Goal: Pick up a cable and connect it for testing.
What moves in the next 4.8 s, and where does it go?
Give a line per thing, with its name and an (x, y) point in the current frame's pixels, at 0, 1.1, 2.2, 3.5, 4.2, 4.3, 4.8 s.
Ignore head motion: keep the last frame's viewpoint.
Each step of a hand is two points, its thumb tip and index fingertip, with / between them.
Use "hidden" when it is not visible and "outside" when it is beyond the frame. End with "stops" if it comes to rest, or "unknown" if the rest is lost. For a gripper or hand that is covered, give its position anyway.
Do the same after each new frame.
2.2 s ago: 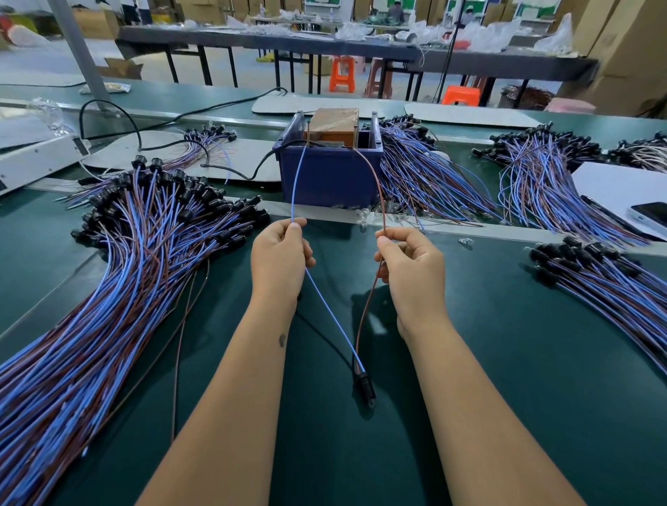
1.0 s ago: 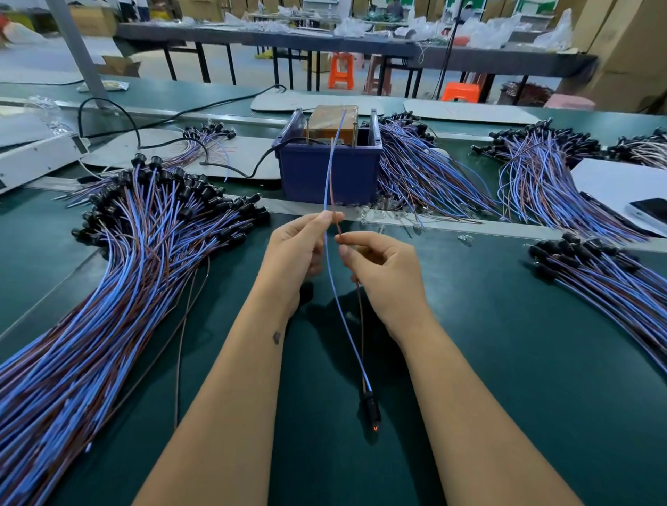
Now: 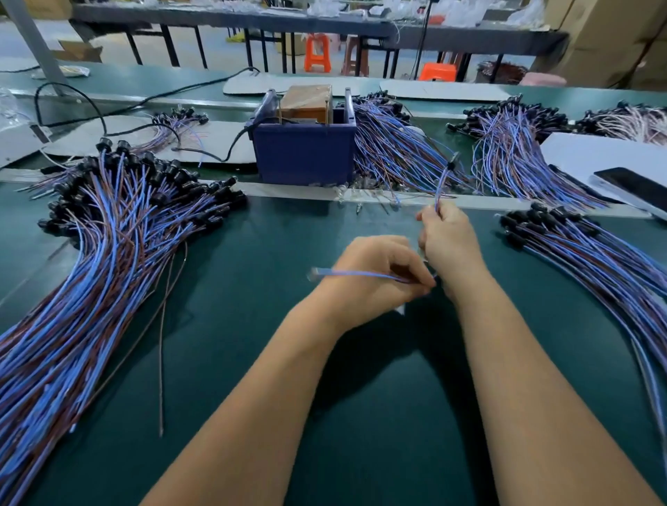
blue-brown bulb cable: (429, 273) (566, 292) stops
blue-brown bulb cable: hidden hidden hidden (300, 204) (324, 226) (321, 228) (325, 234)
left hand: (417, 290)/(426, 286) (336, 242)/(361, 245) (213, 239)/(214, 234) (330, 194)/(346, 224) (323, 209)/(341, 208) (320, 209)/(338, 209) (317, 217)/(337, 218)
right hand: (425, 209)/(414, 220) (379, 235)/(365, 220) (323, 237)/(311, 240) (349, 208)/(357, 195) (322, 221)/(321, 227) (320, 224)/(315, 224) (324, 227)/(317, 226)

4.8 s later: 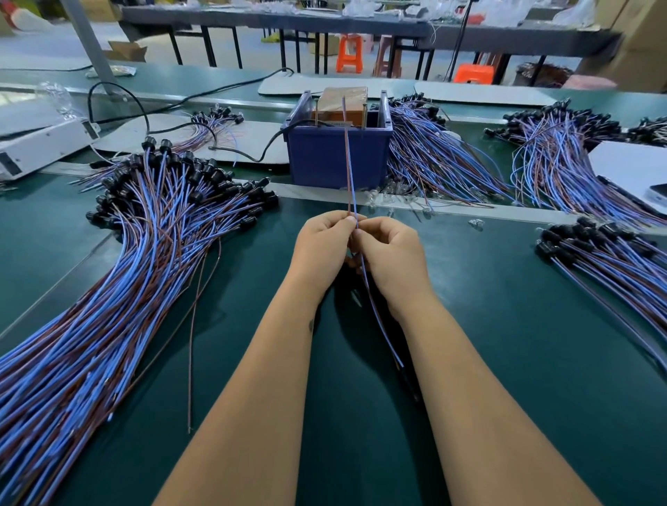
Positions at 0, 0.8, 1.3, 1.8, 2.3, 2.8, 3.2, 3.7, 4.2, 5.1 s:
blue-brown bulb cable: (356, 240) (346, 240) (346, 241) (345, 243) (342, 243) (343, 244) (345, 244) (347, 202) (443, 290) outside
left hand: (349, 222)/(369, 224) (310, 208)/(329, 205) (306, 212)/(323, 206) (297, 218)/(313, 208) (296, 217)/(314, 207) (322, 211)/(338, 206) (332, 204)/(342, 208) (320, 193)/(321, 192) (388, 278)/(420, 272) (384, 252)/(411, 255)
right hand: (355, 233)/(349, 232) (381, 218)/(376, 213) (379, 220)/(374, 217) (386, 227)/(383, 225) (381, 230)/(373, 227) (365, 227)/(360, 224) (359, 232)/(344, 216) (408, 201)/(388, 202) (417, 228)/(412, 229) (584, 277)/(582, 267)

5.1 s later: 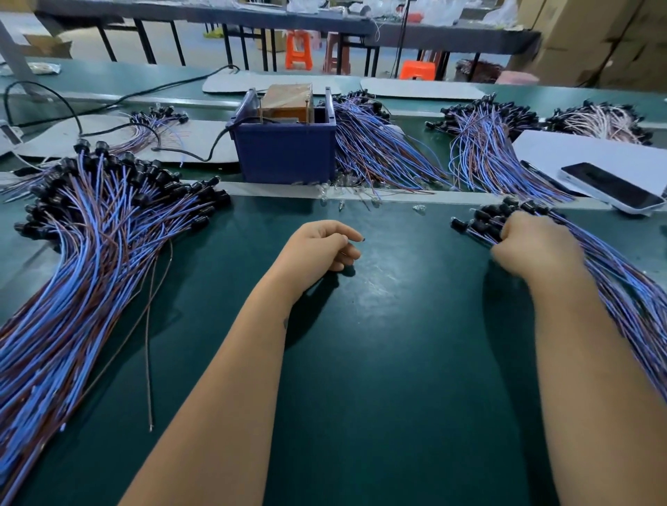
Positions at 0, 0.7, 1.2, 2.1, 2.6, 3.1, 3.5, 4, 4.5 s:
blue-brown bulb cable: (568, 287) (533, 279) stops
blue-brown bulb cable: hidden hidden (167, 254) (350, 228) (315, 238) (313, 241) (306, 240) stops
left hand: (336, 241)/(360, 241) (236, 232)/(221, 232) (241, 190)/(241, 171) (328, 206)/(327, 244) (302, 209)/(318, 210) (284, 205)/(304, 209) (272, 202)/(293, 203) (263, 201)/(284, 203) (262, 200)/(282, 200)
right hand: (508, 248)/(507, 240) (317, 238)/(301, 238) (305, 222)/(291, 225) (339, 202)/(335, 189) (312, 218)/(305, 229) (331, 207)/(324, 213) stops

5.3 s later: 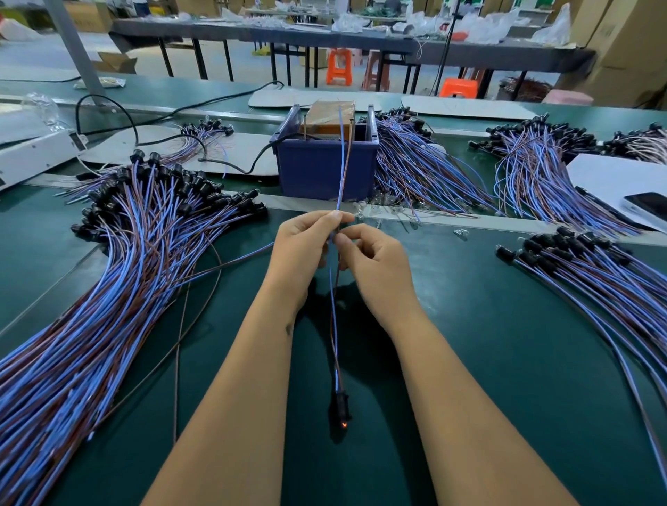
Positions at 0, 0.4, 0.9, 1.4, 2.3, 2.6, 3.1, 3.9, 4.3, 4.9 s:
blue-brown bulb cable: (333, 256) (316, 225) (413, 280) (624, 347) (593, 326) stops
blue-brown bulb cable: (173, 286) (173, 286) (173, 286) (173, 286) (173, 286) (177, 286) (259, 202) (336, 240) (332, 244) (329, 258)
left hand: (335, 215)/(354, 219) (303, 215)/(303, 221) (396, 282)/(403, 273) (611, 398)/(654, 372) (342, 265)/(335, 254) (282, 249)/(275, 236) (342, 205)/(370, 212) (327, 217)/(342, 225) (335, 230)/(359, 231) (311, 238)/(322, 230)
right hand: (339, 236)/(331, 242) (344, 219)/(334, 202) (450, 217)/(432, 234) (529, 255)/(532, 278) (382, 246)/(370, 241) (350, 254)/(339, 252) (356, 208)/(316, 224) (334, 251)/(325, 272) (335, 238)/(330, 248) (346, 246)/(342, 243)

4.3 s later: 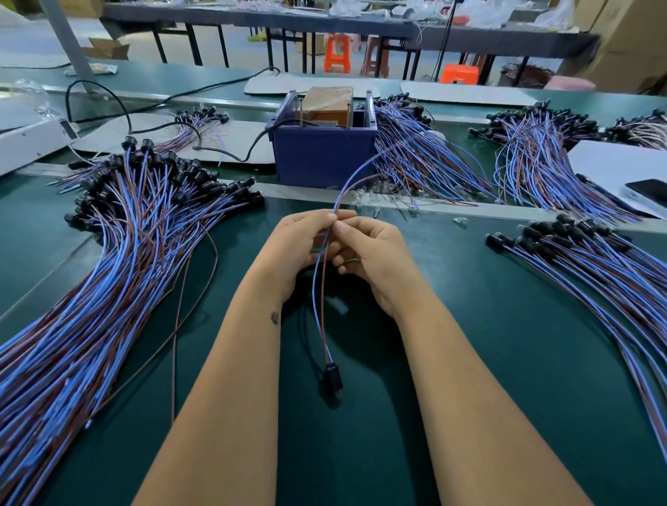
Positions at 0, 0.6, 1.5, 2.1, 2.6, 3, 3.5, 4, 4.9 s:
blue-brown bulb cable: (329, 232) (326, 246) (330, 244) (324, 247) (322, 247) (325, 248) (325, 239) (334, 206) (488, 311)
left hand: (332, 218)/(357, 218) (309, 227)/(320, 218) (299, 224)/(309, 213) (286, 220)/(294, 208) (285, 221)/(292, 208) (291, 223)/(297, 210) (322, 202)/(335, 208) (315, 204)/(298, 201) (442, 284)/(462, 276)
right hand: (333, 226)/(327, 236) (344, 235)/(339, 231) (355, 230)/(349, 232) (359, 231)/(353, 231) (360, 229)/(355, 228) (359, 230)/(355, 229) (343, 220)/(330, 224) (401, 193)/(375, 203) (451, 278)/(469, 273)

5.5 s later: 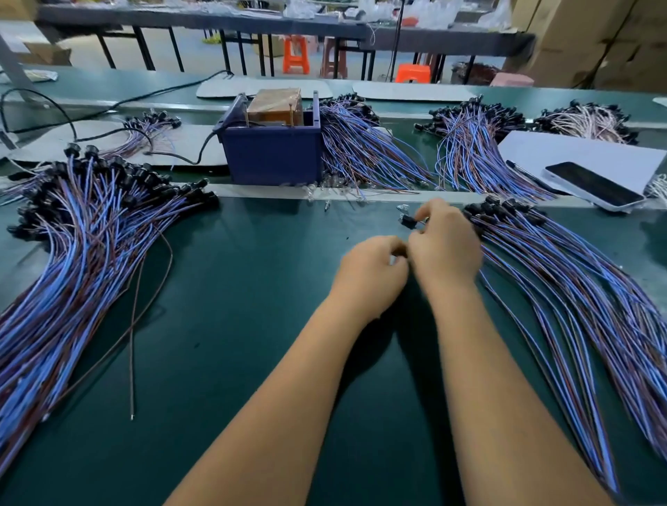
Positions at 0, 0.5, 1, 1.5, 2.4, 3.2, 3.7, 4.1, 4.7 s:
blue-brown bulb cable: (498, 300) (481, 281) stops
blue-brown bulb cable: hidden hidden hidden (168, 209) (293, 241) stops
left hand: (395, 260)/(411, 258) (196, 237)/(178, 226) (169, 218)/(168, 218) (233, 179)/(244, 173) (281, 204)/(294, 205) (259, 201)/(272, 198) (253, 201)/(267, 198) (250, 202)/(264, 199) (247, 203)/(260, 201)
right hand: (427, 233)/(419, 214) (289, 232)/(284, 236) (289, 232)/(285, 240) (297, 197)/(266, 218) (278, 223)/(278, 246) (309, 199)/(290, 213) (304, 207)/(287, 215) stops

